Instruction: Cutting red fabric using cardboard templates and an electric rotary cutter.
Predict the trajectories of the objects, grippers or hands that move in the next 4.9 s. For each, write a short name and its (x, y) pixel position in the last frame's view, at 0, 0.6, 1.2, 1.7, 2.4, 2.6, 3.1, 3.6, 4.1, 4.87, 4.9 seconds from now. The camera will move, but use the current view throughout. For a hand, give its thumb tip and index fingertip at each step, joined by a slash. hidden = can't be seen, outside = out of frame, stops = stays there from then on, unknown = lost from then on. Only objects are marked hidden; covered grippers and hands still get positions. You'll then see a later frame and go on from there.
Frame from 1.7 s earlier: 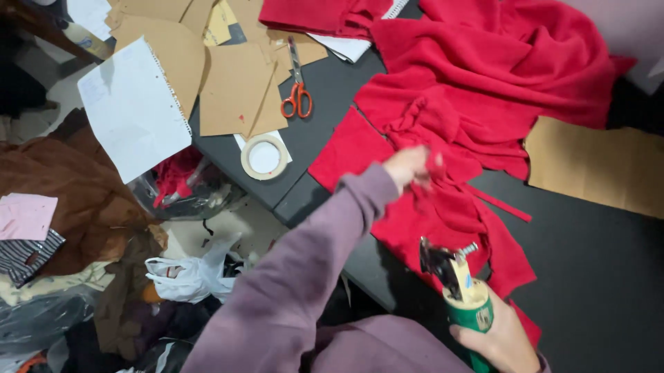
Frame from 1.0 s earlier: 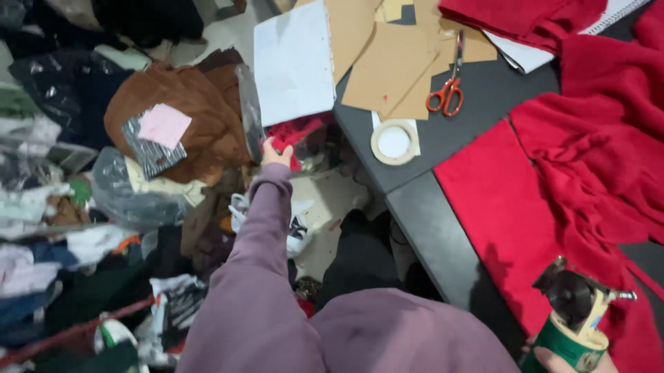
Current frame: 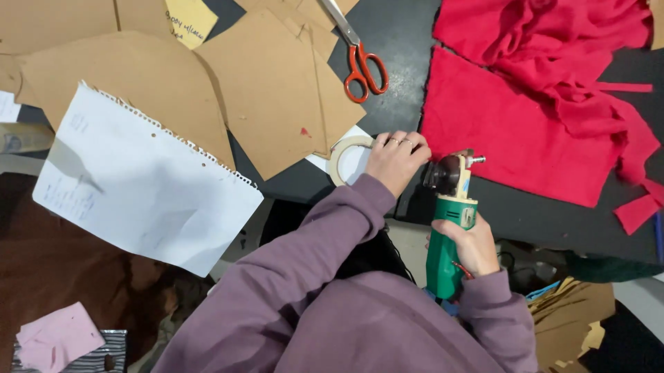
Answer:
green electric rotary cutter: (452, 223) (459, 206) (462, 202) (475, 176) (469, 135) (447, 178) (408, 196) (390, 165) (390, 169) (391, 165) (391, 163)
small red fabric offcut: hidden hidden hidden (429, 137) (424, 116) (392, 105) hidden hidden hidden hidden hidden
left hand: (435, 152)/(425, 151) (435, 144)/(423, 145) (432, 138)/(424, 144) (428, 137)/(422, 143) (410, 123)/(411, 125) (377, 79)/(377, 76) (403, 68)/(404, 59) (412, 83)/(408, 71) stops
right hand: (420, 228)/(437, 221) (428, 215)/(446, 208) (429, 215)/(446, 207) (447, 193)/(460, 183) (461, 154)/(461, 133) (435, 188)/(438, 175) (391, 204)/(399, 191) (357, 148)/(376, 166) (359, 151)/(378, 169) (363, 145)/(381, 165) (364, 144)/(382, 163)

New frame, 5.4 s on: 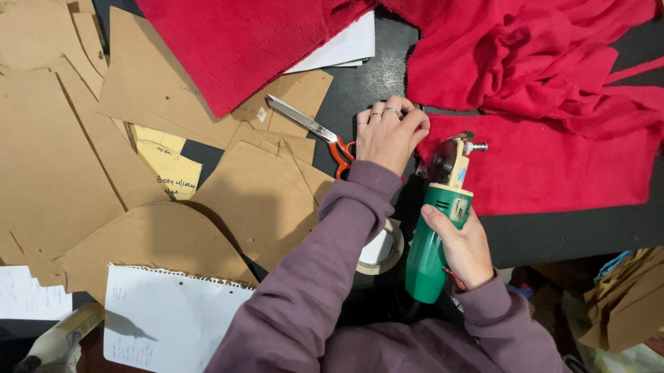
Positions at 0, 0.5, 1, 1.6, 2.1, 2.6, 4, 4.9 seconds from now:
green electric rotary cutter: (443, 212) (449, 198) (457, 181) (459, 163) (479, 215) (570, 226) hidden hidden
white spiral notebook: (174, 323) (174, 323) (174, 323) (174, 323) (174, 323) (174, 323) (223, 273) (266, 248)
rounded cardboard template: (161, 247) (161, 247) (161, 247) (161, 247) (161, 247) (161, 247) (161, 247) (165, 296)
red fabric panel: (539, 169) (539, 169) (539, 169) (539, 169) (539, 169) (581, 149) (447, 316) (447, 316)
red fabric corner offcut: (427, 145) (428, 140) (429, 136) (423, 143) (371, 119) (386, 119) (386, 119) (336, 116)
left hand: (427, 132)/(419, 127) (426, 131)/(418, 126) (426, 132)/(418, 126) (419, 133)/(413, 125) (358, 102)/(354, 93) (422, 133)/(440, 140) (245, 314)/(255, 296) (217, 291)/(180, 298)
right hand: (413, 206)/(431, 209) (416, 191)/(431, 196) (444, 180)/(444, 181) (447, 162)/(448, 158) (471, 250)/(463, 201) (591, 267)/(556, 220) (386, 142)/(376, 115) (336, 111)/(329, 97)

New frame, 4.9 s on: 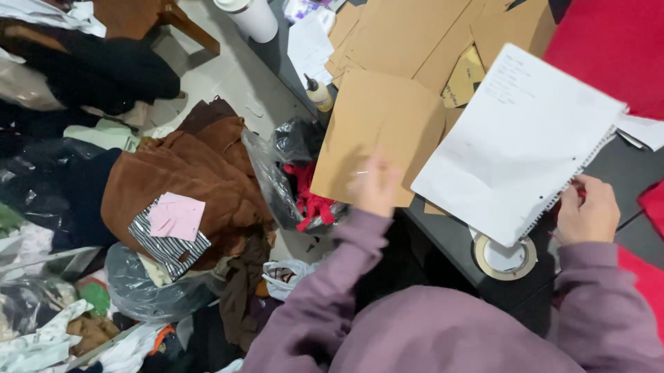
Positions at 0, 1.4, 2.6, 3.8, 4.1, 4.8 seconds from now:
orange-handled scissors: hidden (595, 211) (587, 235) (570, 239) stops
rounded cardboard template: (378, 139) (529, 130) stops
red fabric corner offcut: (579, 191) (571, 247) (549, 209) stops
left hand: (394, 172)/(381, 150) (388, 183)/(388, 171) (377, 168)/(369, 145) (378, 171)/(366, 145) (376, 172)/(371, 147) (388, 172)/(377, 143)
right hand: (572, 191)/(577, 181) (591, 238)/(580, 221) (548, 247)/(559, 240) (538, 244)/(543, 244) stops

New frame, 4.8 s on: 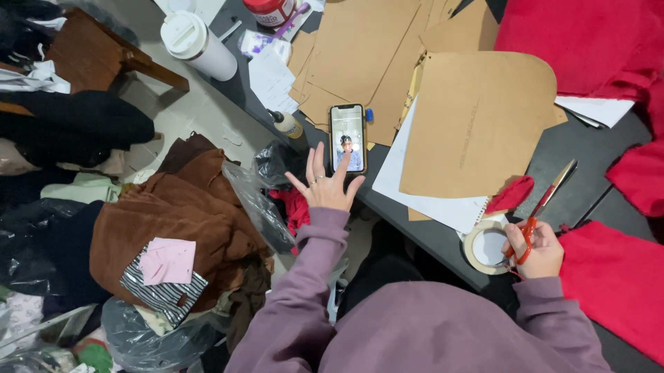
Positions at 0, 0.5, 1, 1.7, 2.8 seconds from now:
left hand: (363, 178)/(348, 152) (330, 138)/(328, 106) (327, 138)/(340, 109) (344, 190)/(353, 171) (342, 181)/(335, 156)

